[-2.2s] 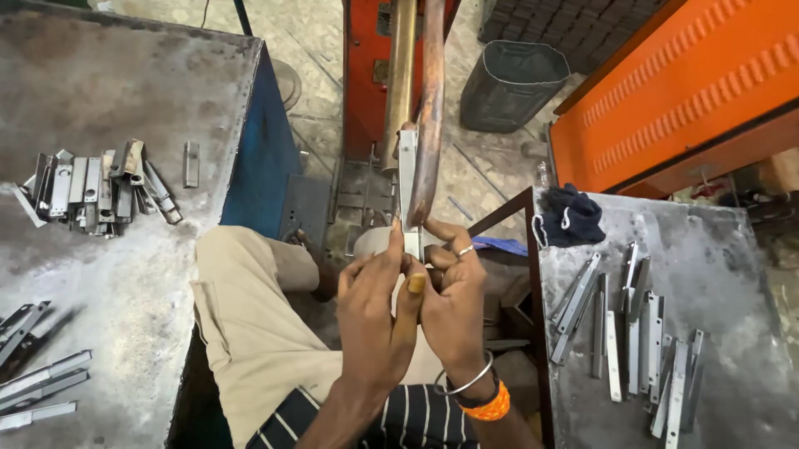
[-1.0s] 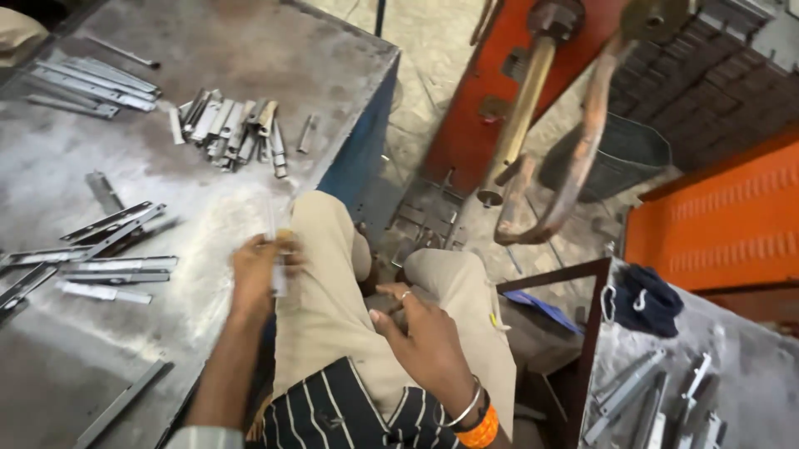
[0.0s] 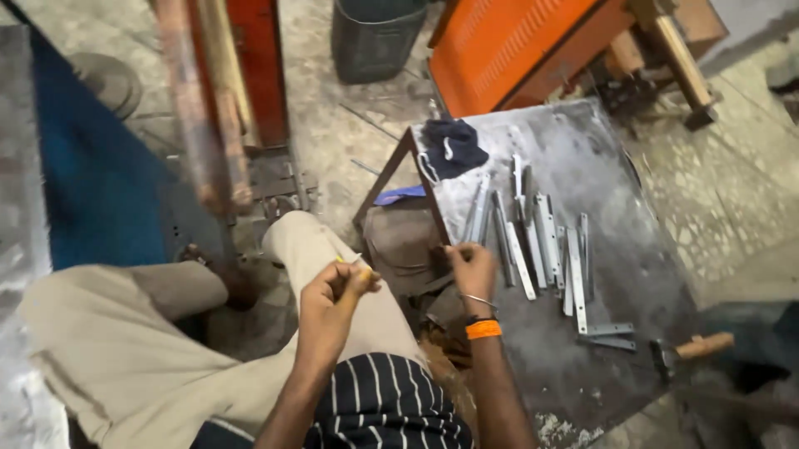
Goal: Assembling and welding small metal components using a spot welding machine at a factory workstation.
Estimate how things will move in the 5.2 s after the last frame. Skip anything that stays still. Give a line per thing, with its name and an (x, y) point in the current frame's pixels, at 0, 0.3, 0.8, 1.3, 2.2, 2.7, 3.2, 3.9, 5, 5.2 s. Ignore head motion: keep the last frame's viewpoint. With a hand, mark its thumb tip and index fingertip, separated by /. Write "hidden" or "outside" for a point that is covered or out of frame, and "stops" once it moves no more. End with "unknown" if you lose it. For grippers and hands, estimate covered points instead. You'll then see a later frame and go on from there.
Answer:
long perforated metal angle strip: (476, 212) (476, 212) (490, 231) (326, 286) (257, 291) (226, 294) (239, 281) (236, 268) (213, 275) (215, 271)
short metal channel piece: hidden hidden hidden hidden hidden hidden hidden (121, 257) (202, 290) (203, 284)
left hand: (361, 273)/(368, 278) (374, 282)/(370, 283) (365, 274)/(368, 275) (207, 276)/(264, 243) (132, 292)/(142, 279) (47, 227)/outside (32, 233)/outside (95, 285)/(102, 269) (191, 296)/(208, 279) (197, 289)/(212, 271)
right hand: (448, 248)/(454, 252) (483, 241)/(499, 243) (499, 237)/(498, 241) (369, 275)/(367, 265) (265, 306)/(261, 310) (233, 311)/(233, 315) (245, 298)/(241, 300) (248, 284)/(241, 290) (242, 297)/(237, 302) (244, 295)/(238, 287)

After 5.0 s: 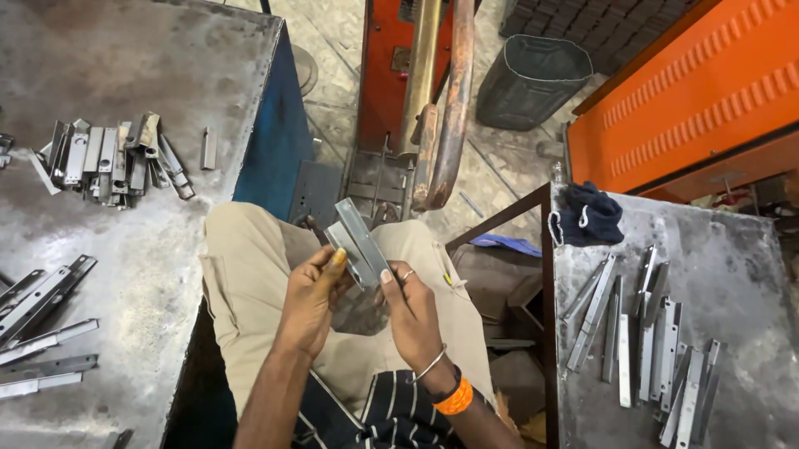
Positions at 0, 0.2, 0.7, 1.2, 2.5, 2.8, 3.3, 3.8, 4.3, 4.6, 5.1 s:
long perforated metal angle strip: (367, 244) (367, 241) (369, 243) (380, 240) (378, 244) (380, 244) (407, 248) (435, 248) (435, 226) (438, 193) (439, 172)
short metal channel piece: (348, 253) (355, 249) (361, 236) (374, 229) (371, 229) (373, 229) (403, 232) (431, 230) (432, 207) (437, 173) (439, 151)
left hand: (341, 255)/(353, 246) (348, 251)/(359, 241) (357, 239)/(371, 226) (370, 239)/(395, 226) (363, 234)/(388, 230) (367, 236)/(396, 237) (399, 248)/(420, 232) (426, 230)/(399, 197) (425, 205)/(400, 177) (420, 221)/(413, 201) (441, 237)/(424, 191)
right hand: (384, 273)/(374, 276) (389, 272)/(380, 263) (383, 281)/(380, 253) (396, 284)/(402, 273) (389, 291)/(394, 271) (389, 287)/(394, 271) (415, 295)/(422, 286) (440, 287)/(447, 279) (432, 287)/(449, 250) (429, 249)/(447, 210) (429, 234)/(447, 204)

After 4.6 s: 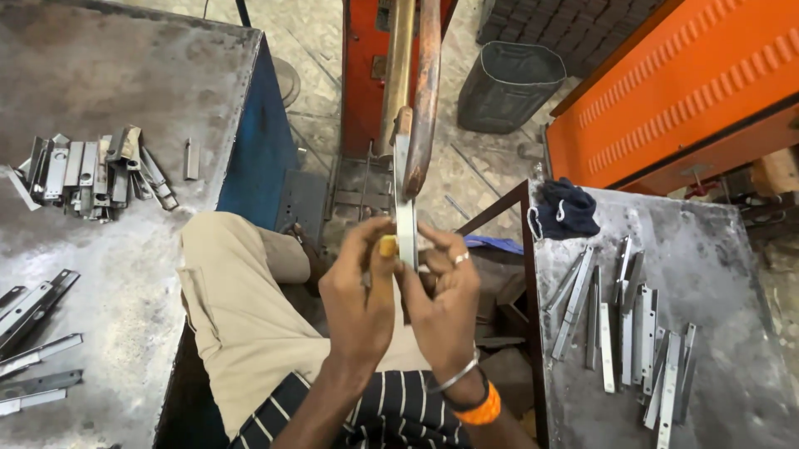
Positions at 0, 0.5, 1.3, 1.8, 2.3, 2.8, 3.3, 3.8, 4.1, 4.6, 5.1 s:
long perforated metal angle strip: (404, 210) (405, 189) (374, 244) (181, 300) hidden hidden hidden hidden hidden hidden hidden
short metal channel piece: (403, 190) (404, 167) (368, 224) (185, 286) hidden hidden hidden hidden hidden hidden hidden
long perforated metal angle strip: (566, 282) (566, 282) (566, 282) (566, 282) (566, 282) (571, 277) (576, 272) (567, 262) (514, 290) (367, 281) (315, 286)
left hand: (386, 240)/(380, 218) (408, 254)/(390, 208) (333, 249)/(368, 231) (174, 287)/(173, 289) (212, 279)/(201, 266) (461, 310)/(465, 305) (445, 305)/(451, 302) (441, 307)/(447, 304) (433, 298)/(442, 296) (354, 266)/(356, 247) (201, 223)/(205, 214)
right hand: (400, 265)/(416, 225) (398, 250)/(415, 220) (379, 303)/(390, 274) (309, 340)/(312, 317) (313, 325)/(314, 310) (522, 295)/(522, 298) (556, 280)/(565, 289) (557, 279)/(544, 278) (501, 275)/(514, 274) (380, 309)/(389, 289) (345, 310)/(346, 293)

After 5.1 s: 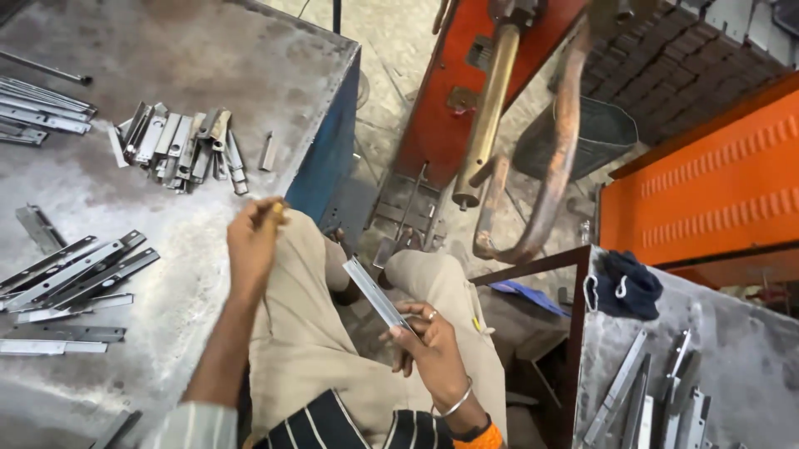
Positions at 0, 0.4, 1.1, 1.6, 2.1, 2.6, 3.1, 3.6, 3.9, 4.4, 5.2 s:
long perforated metal angle strip: (378, 299) (387, 297) (387, 298) (404, 284) (434, 282) (445, 289) (452, 291) (452, 292) (451, 291) (448, 292) (491, 320)
short metal channel piece: hidden hidden (209, 176) (331, 215) (385, 285) (424, 281) (432, 276) (434, 273) (434, 274) (428, 271) (470, 295)
left hand: (275, 209)/(280, 201) (240, 196)/(230, 169) (242, 188)/(228, 187) (333, 239)/(333, 234) (391, 284)/(400, 275) (420, 278)/(439, 267) (433, 283)/(449, 267) (435, 286)/(450, 266) (434, 288)/(450, 268) (425, 283)/(443, 273) (470, 322)/(490, 300)
right hand: (396, 329)/(398, 311) (404, 327)/(407, 314) (403, 325)/(405, 314) (413, 315)/(415, 302) (431, 312)/(438, 297) (433, 319)/(440, 299) (439, 318)/(446, 309) (441, 318)/(448, 317) (441, 320)/(447, 318) (434, 326)/(443, 313) (469, 360)/(480, 359)

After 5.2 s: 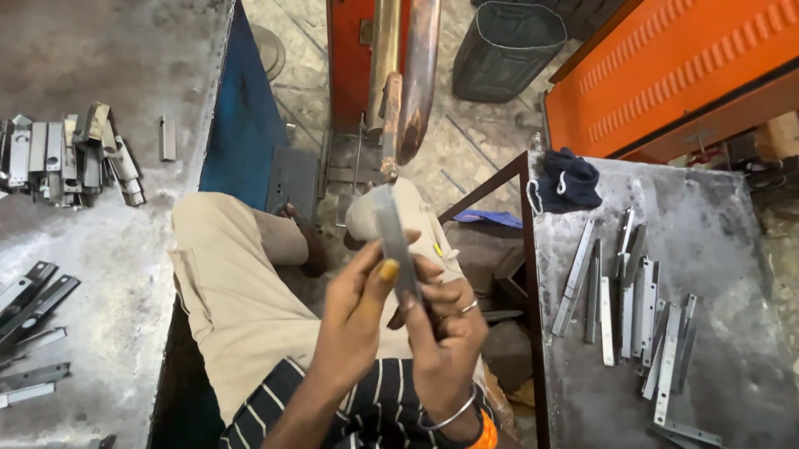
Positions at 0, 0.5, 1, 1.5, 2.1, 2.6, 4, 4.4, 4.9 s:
long perforated metal angle strip: (396, 247) (407, 228) (410, 213) (412, 193) (404, 166) (402, 158) (56, 284) outside hidden
short metal channel piece: (391, 232) (401, 212) (408, 198) (410, 180) (401, 155) (400, 139) (49, 274) outside hidden
left hand: (388, 257)/(412, 232) (393, 218)/(421, 207) (398, 199)/(425, 192) (396, 241)/(391, 196) (408, 237)/(385, 189) (405, 235)/(383, 184) (93, 287)/(61, 291) (128, 245)/(103, 236) (165, 195)/(151, 193)
right hand: (406, 296)/(417, 293) (410, 266)/(421, 266) (410, 283)/(423, 244) (405, 251)/(420, 199) (399, 229)/(414, 184) (395, 228)/(413, 186) (324, 309)/(326, 284) (315, 318)/(314, 293) (355, 306)/(356, 281)

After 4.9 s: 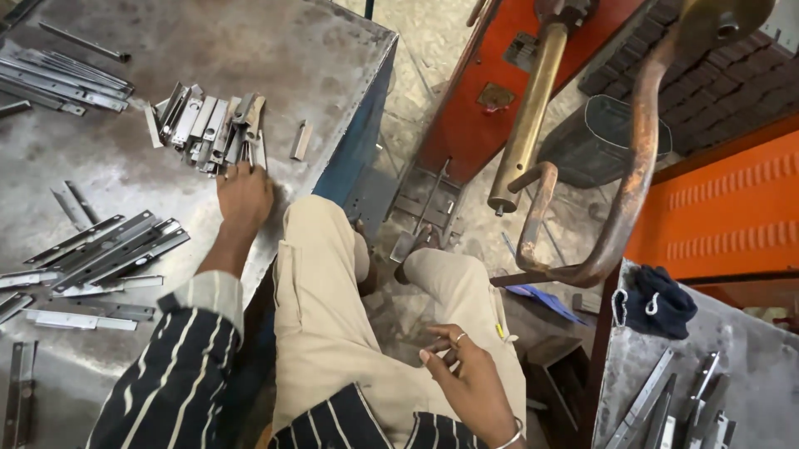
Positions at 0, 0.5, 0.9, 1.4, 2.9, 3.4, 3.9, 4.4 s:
long perforated metal angle strip: (640, 399) (640, 399) (640, 399) (640, 399) (560, 321) (450, 344) (506, 307) (464, 289)
short metal channel piece: (246, 160) (257, 190) (271, 178) (446, 314) (444, 283) (393, 265) (440, 274) (450, 288)
short metal channel piece: (258, 155) (267, 197) (275, 204) (291, 218) stops
left hand: (269, 180)/(259, 175) (251, 198)/(244, 198) (263, 180)/(261, 182) (442, 297)/(455, 294) (437, 278)/(448, 279) (377, 258)/(401, 254) (426, 267)/(445, 264) (446, 281)/(467, 275)
right hand: (423, 355)/(429, 329) (406, 355)/(410, 327) (420, 347)/(423, 324) (476, 325)/(466, 328) (544, 344)/(551, 328) (485, 333)/(481, 330) (476, 322)/(477, 305) (462, 327)/(465, 306)

